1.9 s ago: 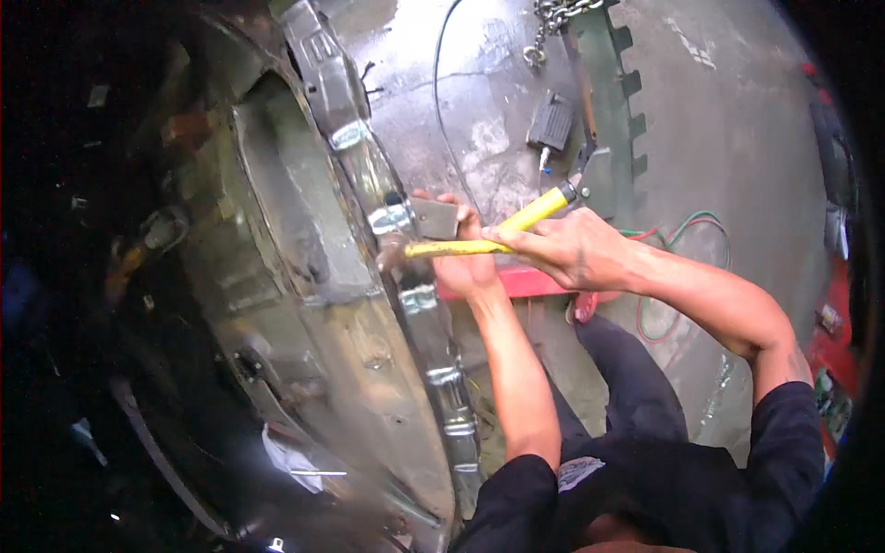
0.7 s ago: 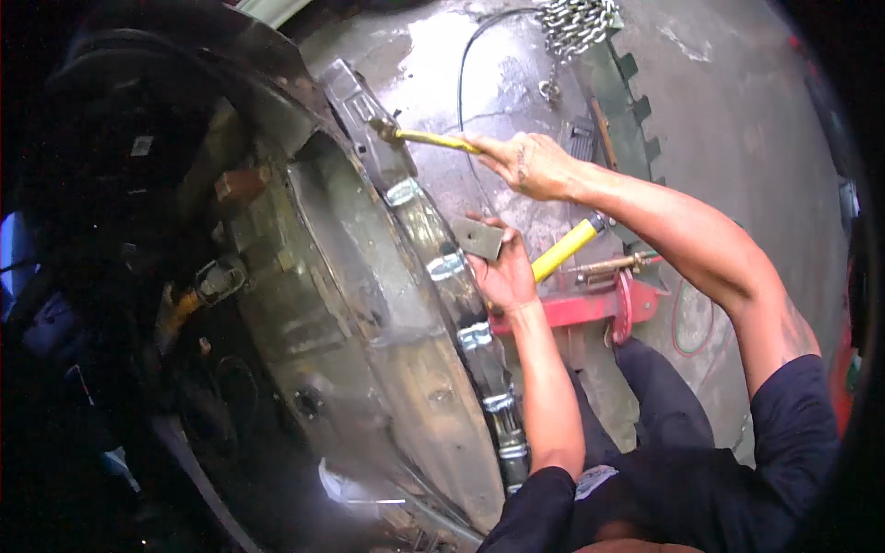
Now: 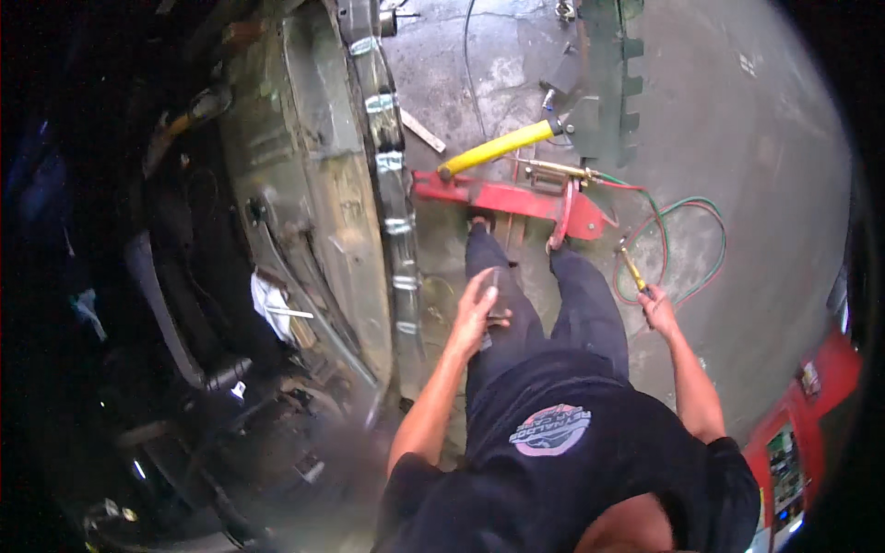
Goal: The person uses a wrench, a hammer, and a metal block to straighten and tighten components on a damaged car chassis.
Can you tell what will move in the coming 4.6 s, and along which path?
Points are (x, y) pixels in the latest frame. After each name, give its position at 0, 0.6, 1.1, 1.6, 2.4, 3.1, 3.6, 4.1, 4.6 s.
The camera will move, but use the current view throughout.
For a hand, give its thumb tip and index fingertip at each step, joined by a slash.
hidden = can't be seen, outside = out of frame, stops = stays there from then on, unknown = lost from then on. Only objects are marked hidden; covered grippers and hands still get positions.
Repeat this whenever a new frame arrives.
yellow-handled hammer: (636, 274) (662, 264) (366, 273) (349, 306) stops
flat metal block with a hole: (491, 293) (343, 298) stops
left hand: (493, 286)/(492, 271) (351, 303)/(329, 297) (474, 462)/(474, 442) outside outside outside outside (510, 365)/(511, 362) (457, 339)/(453, 336)
right hand: (639, 294)/(641, 289) (672, 288)/(674, 275) (410, 306)/(395, 282) (650, 315)/(651, 299) (639, 334)/(635, 313) (680, 312)/(676, 300) (663, 361)/(663, 347) (694, 331)/(690, 320) (690, 304)/(685, 295)

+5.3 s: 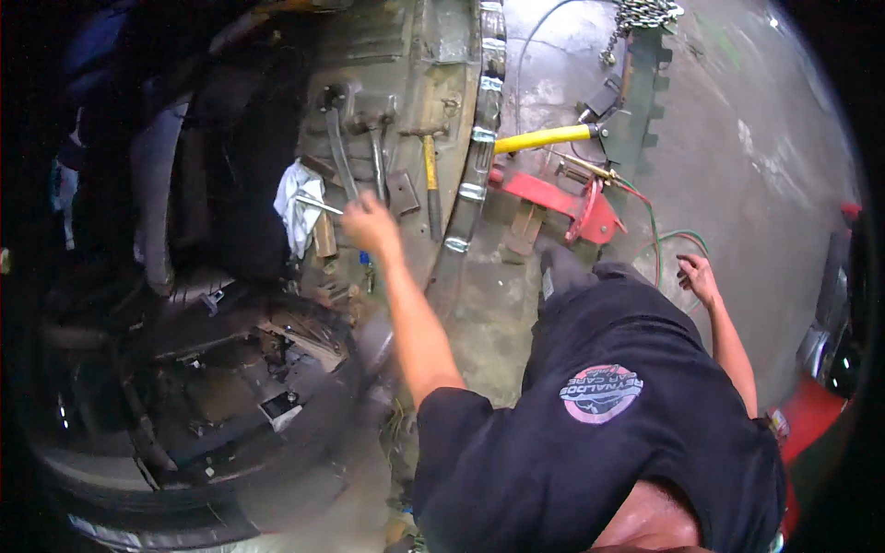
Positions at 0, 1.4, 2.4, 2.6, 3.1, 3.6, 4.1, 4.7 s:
chrome socket extension bar: (319, 205) (596, 164) (668, 237) (671, 238) (626, 202) (618, 199) (674, 237) (623, 244)
ratchet wrench: hidden hidden (367, 239) (367, 236) (324, 255) (631, 205) (696, 217) (702, 266)
long curved metal bar: (344, 169) (341, 193) (306, 194) stops
left hand: (367, 193)/(361, 204) (377, 240)/(354, 237) (383, 233)/(360, 230) (375, 237)/(362, 227) (330, 255)/(324, 253) (644, 218)/(643, 211) (633, 212)/(635, 211) (589, 235)/(589, 235)
right hand: (682, 262)/(677, 257) (593, 194)/(593, 199) (668, 251)/(668, 255) (671, 255)/(673, 259) (631, 224)/(626, 202) (630, 217)/(615, 197) (691, 232)/(681, 224) (717, 263)/(695, 243)

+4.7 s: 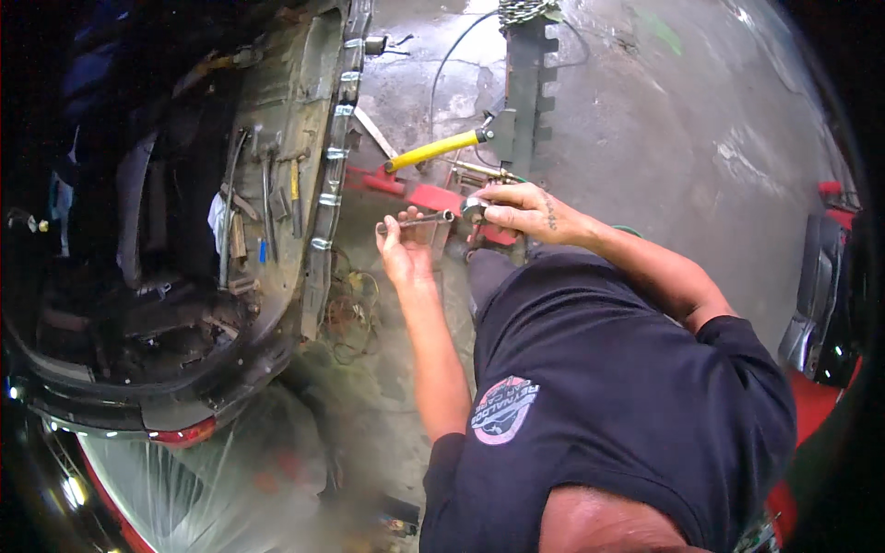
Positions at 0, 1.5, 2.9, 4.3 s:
chrome socket extension bar: (416, 221) (413, 178) (375, 144) (384, 151)
ratchet wrench: (474, 224) (449, 196) (397, 168) (414, 154)
left hand: (385, 217)/(389, 218) (386, 169)/(391, 167) (360, 144)/(363, 142) (419, 146)/(415, 141)
right hand: (488, 217)/(468, 204) (441, 195)/(440, 196) (396, 145)/(394, 152) (396, 151)/(392, 147)

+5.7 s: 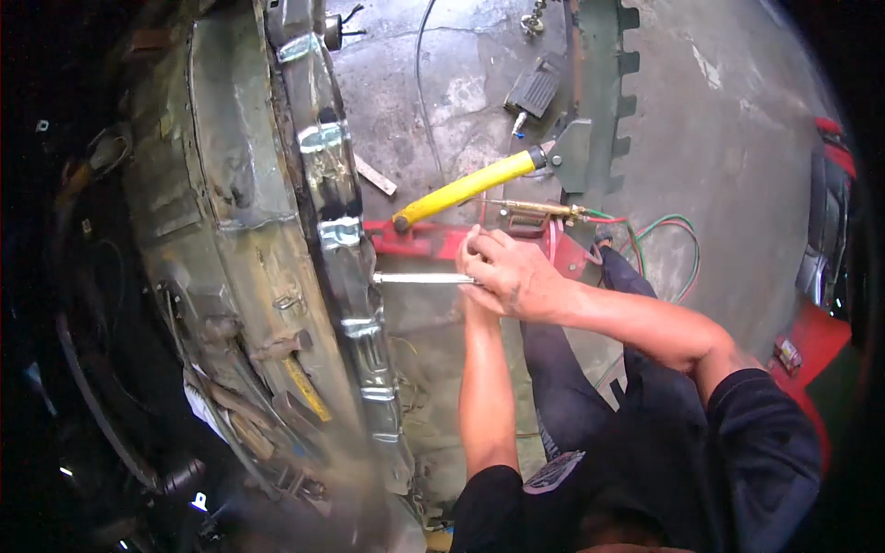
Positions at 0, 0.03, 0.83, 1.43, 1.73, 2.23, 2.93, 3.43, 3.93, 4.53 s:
chrome socket extension bar: (425, 278) (424, 277) (419, 286) (420, 294) (429, 292) (433, 276) (426, 280) (434, 259) (428, 268) (432, 270)
ratchet wrench: (478, 259) (478, 259) (490, 277) (482, 243) (496, 230) (488, 214) (503, 307) (512, 309) (499, 325) (497, 271)
left hand: (474, 229)/(484, 232) (474, 231)/(484, 234) (479, 265)/(491, 271) (484, 185)/(486, 183) (494, 147)/(501, 137) (456, 262)/(455, 254) (522, 368)/(515, 351) (510, 380)/(503, 362) (471, 373)/(471, 356) (437, 264)/(443, 242)
right hand: (472, 288)/(472, 259) (470, 288)/(474, 263) (462, 301)/(477, 293) (496, 264)/(494, 252) (477, 292)/(474, 278) (474, 288)/(473, 269) (497, 291)/(467, 246) (495, 278)/(479, 256) (486, 284)/(454, 272) (491, 285)/(473, 265)

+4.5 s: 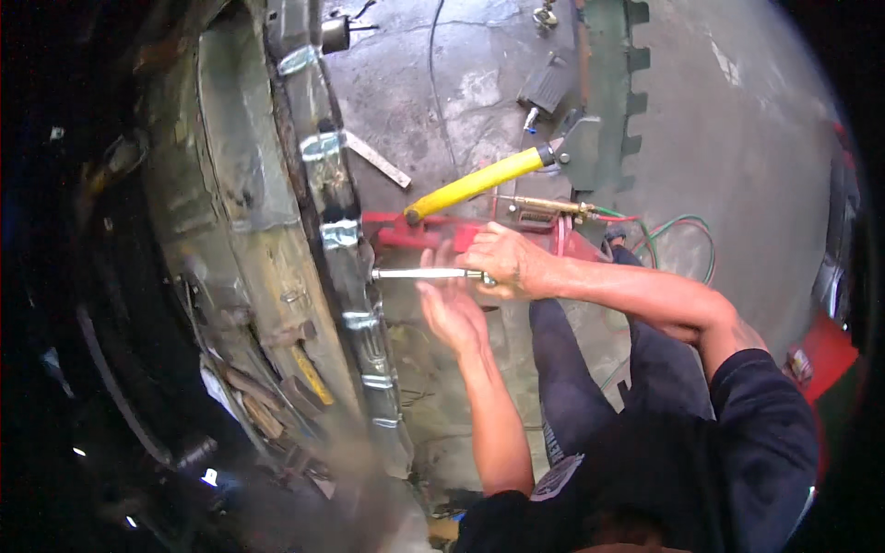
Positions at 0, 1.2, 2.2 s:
chrome socket extension bar: (423, 274) (397, 289) (405, 266)
ratchet wrench: (487, 274) (473, 236) (482, 275)
left hand: (429, 267)/(437, 244) (484, 168)/(465, 164) (504, 319)/(497, 307)
right hand: (482, 287)/(463, 268) (465, 278)/(446, 246) (471, 250)/(452, 247)

